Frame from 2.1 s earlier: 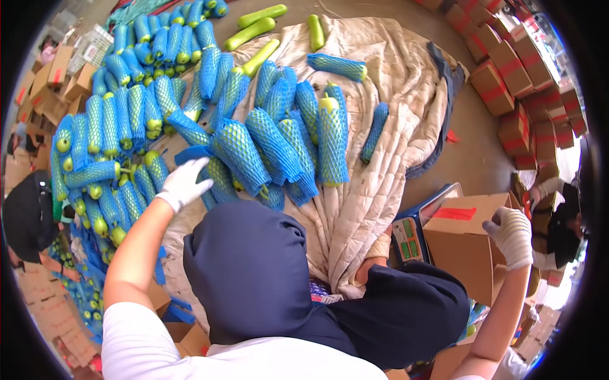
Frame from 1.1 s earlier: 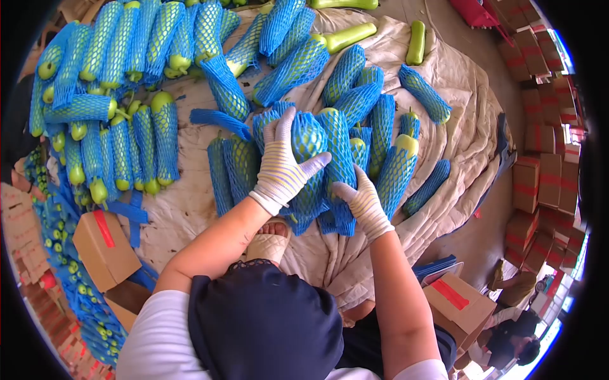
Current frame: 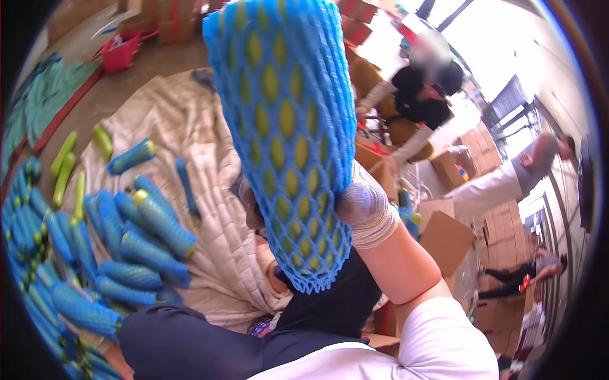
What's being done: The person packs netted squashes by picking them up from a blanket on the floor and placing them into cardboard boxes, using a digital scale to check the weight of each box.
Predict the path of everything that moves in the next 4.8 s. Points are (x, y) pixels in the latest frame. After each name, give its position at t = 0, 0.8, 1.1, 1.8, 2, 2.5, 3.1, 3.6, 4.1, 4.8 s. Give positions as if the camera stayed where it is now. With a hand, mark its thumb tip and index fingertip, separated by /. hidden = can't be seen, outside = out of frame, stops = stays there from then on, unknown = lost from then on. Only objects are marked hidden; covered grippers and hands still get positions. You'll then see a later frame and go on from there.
squash in blue net: (84, 312) (109, 268) (128, 282) (126, 296) (127, 308) (124, 312) stops
squash in blue net: (285, 142) (377, 225) (288, 253) (169, 250) (158, 278) (174, 309) stops
squash in blue net: (109, 229) (109, 229) (109, 229) (109, 229) (109, 229) (111, 222) (76, 265) (124, 262) (166, 261) hidden
squash in blue net: (129, 209) (129, 209) (129, 209) (129, 209) (129, 209) (129, 209) (134, 210) (131, 218) (161, 229) (114, 247)
squash in blue net: (84, 249) (84, 249) (84, 249) (84, 249) (84, 249) (84, 249) (84, 249) (84, 249) (84, 249) (132, 208)
left hand: (60, 308)/(61, 279) (70, 251)/(75, 237) (98, 267)/(99, 263) (109, 286)/(100, 290) (112, 297)/(104, 301) (118, 232)/(103, 234) (56, 269)/(66, 246) (96, 263)/(111, 254) (94, 246)/(83, 245) (78, 232)/(80, 227)
right hand: (350, 206)/(260, 147) (419, 235)/(362, 214) (273, 273)/(263, 251) (142, 261)/(150, 236) (138, 269)/(138, 257) (127, 223)/(127, 212) (129, 215)/(137, 199) (134, 200)/(132, 212) (156, 230)/(161, 223) (95, 203)/(99, 219)

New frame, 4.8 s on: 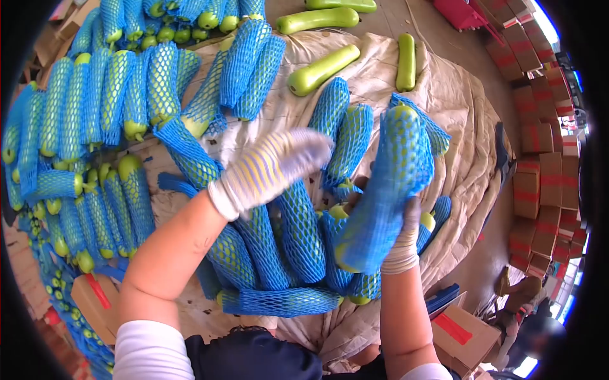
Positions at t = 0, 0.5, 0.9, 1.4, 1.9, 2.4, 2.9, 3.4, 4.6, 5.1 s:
squash in blue net: (385, 190) (381, 221) (381, 220) (420, 243) outside (431, 341) hidden hidden hidden hidden
squash in blue net: (244, 62) (269, 56) (370, 148) (378, 160) stops
squash in blue net: (262, 76) (262, 76) (265, 67) (283, 212) (126, 376) hidden (491, 365) hidden hidden hidden
squash in blue net: hidden hidden hidden hidden hidden hidden hidden hidden (121, 162) (165, 261)
left hand: (331, 167)/(328, 143) (266, 84)/(247, 65) (269, 106)/(247, 71) (235, 257)/(296, 203) unknown
right hand: (422, 200)/(367, 176) (404, 219)/(370, 207) (405, 217)/(367, 209) (445, 276)/(410, 245) outside (442, 356)/(448, 343) (478, 375)/(498, 359) (482, 350)/(486, 341) unknown

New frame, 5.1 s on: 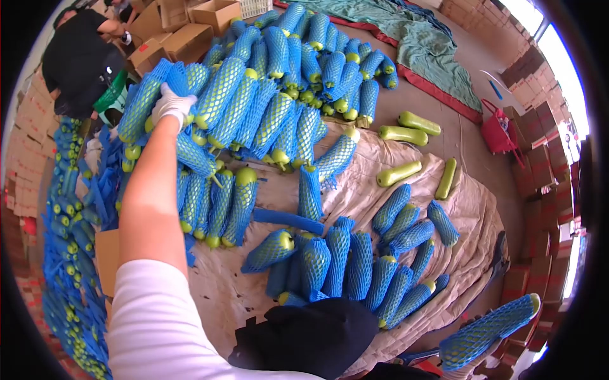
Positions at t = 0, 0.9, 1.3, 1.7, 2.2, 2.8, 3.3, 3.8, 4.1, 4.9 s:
squash in blue net: (488, 331) outside outside outside hidden hidden hidden hidden hidden hidden
squash in blue net: (175, 90) (423, 329) (487, 376) hidden outside outside outside outside outside (388, 288)
left hand: (193, 96)/(163, 84) (381, 378)/(410, 327) outside/(487, 368) outside/(464, 371) (422, 370)/(432, 340) (417, 362)/(426, 336) (445, 328)/(448, 306) (418, 293)/(419, 275) (364, 267)/(361, 248) (302, 211)/(300, 197)
right hand: (498, 338)/(492, 312) outside unknown

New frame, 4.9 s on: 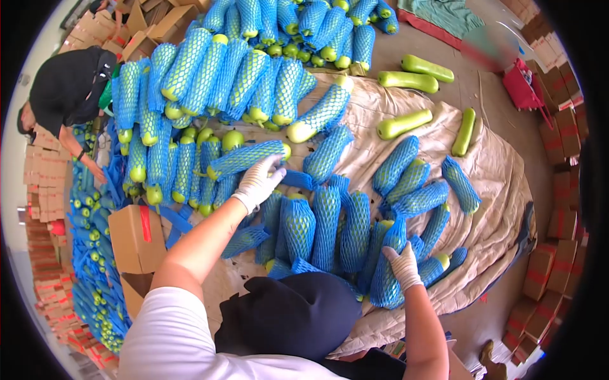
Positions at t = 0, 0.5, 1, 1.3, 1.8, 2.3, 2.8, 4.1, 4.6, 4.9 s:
cardboard box with red tape: outside outside outside outside outside outside outside outside outside (472, 375)
squash in blue net: (388, 264) (387, 263) (387, 262) (386, 263) (385, 263) (376, 258) (368, 259) stops
squash in blue net: (287, 90) (287, 79) (288, 80) (289, 79) (306, 96) (357, 172) hidden outside stops
left hand: (281, 173)/(280, 158) (296, 106)/(291, 81) (307, 109)/(292, 83) (307, 96)/(288, 75) (309, 100)/(290, 71) (360, 181)/(353, 147) unknown
right hand: (383, 251)/(403, 242) (380, 252)/(399, 243) (380, 250)/(399, 244) (379, 251)/(400, 243) (378, 251)/(400, 245) (373, 259)/(403, 247) unknown

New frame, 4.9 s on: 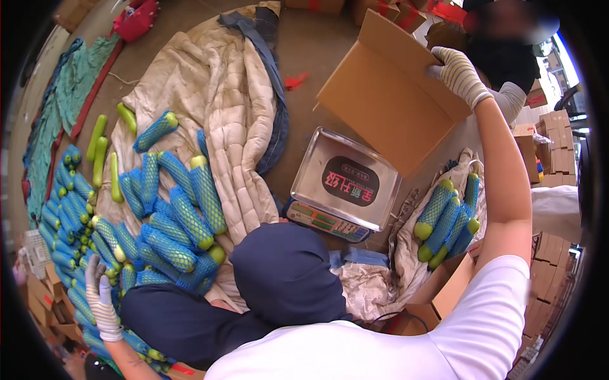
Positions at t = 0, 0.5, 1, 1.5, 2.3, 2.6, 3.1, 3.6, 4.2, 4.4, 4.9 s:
cardboard box with red tape: (395, 93) (419, 75) stops
cardboard box with red tape: (445, 290) (445, 290) (468, 300) (468, 275) (390, 146) (366, 164) stops
squash in blue net: (129, 286) (129, 286) (129, 286) (129, 286) (129, 286) (130, 291) (130, 296) (105, 248) (343, 257) (425, 221) (382, 211)
squash in blue net: hidden hidden hidden hidden (151, 301) (151, 301) (151, 301) (144, 296) (148, 319) (122, 314) (114, 251)
left hand: (103, 276)/(95, 257) (107, 269)/(101, 248) (134, 274)/(128, 247) (106, 299)/(99, 281) (152, 317)/(148, 314) (140, 306)/(127, 303) (135, 316)/(134, 305) (151, 302)/(144, 309) (146, 340)/(151, 330) (123, 337)/(127, 327) (113, 333)/(121, 284)
right hand: (429, 70)/(429, 61) (398, 153)/(401, 143) (426, 300)/(444, 282) (509, 303)/(509, 293) (434, 92)/(426, 71) (151, 228)/(132, 214) (120, 297)/(131, 293) (90, 256)/(100, 235) (353, 276)/(389, 192) (417, 239)/(432, 202) (348, 197)/(354, 181)

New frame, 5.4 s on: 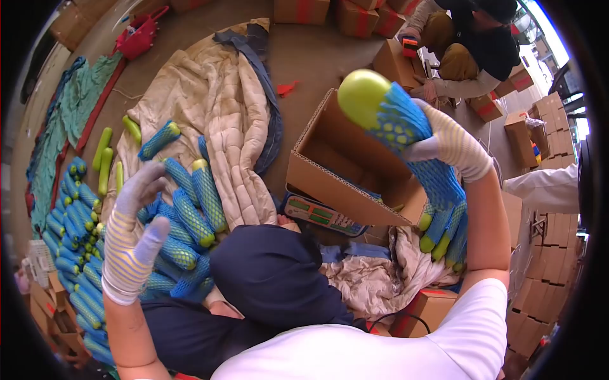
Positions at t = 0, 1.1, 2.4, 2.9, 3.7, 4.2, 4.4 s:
squash in blue net: (404, 138) (353, 162) hidden hidden hidden hidden hidden
squash in blue net: (152, 301) (152, 301) (152, 301) (138, 308) (125, 213) (403, 166) (367, 164)
squash in blue net: (152, 322) (152, 322) (152, 322) (152, 322) (149, 303) (129, 322) (91, 303)
left hand: (170, 226)/(157, 172) (118, 259)/(113, 239) (164, 311)/(159, 314) (140, 308)/(145, 305) (156, 307)/(151, 315) (132, 336)/(136, 327) (94, 326)/(100, 314)
right hand: (403, 150)/(390, 110) (362, 175)/(369, 160) (276, 154)/(263, 136) (137, 280)/(130, 273) (94, 217)/(108, 191) (384, 173)/(402, 137) (363, 176)/(369, 149)

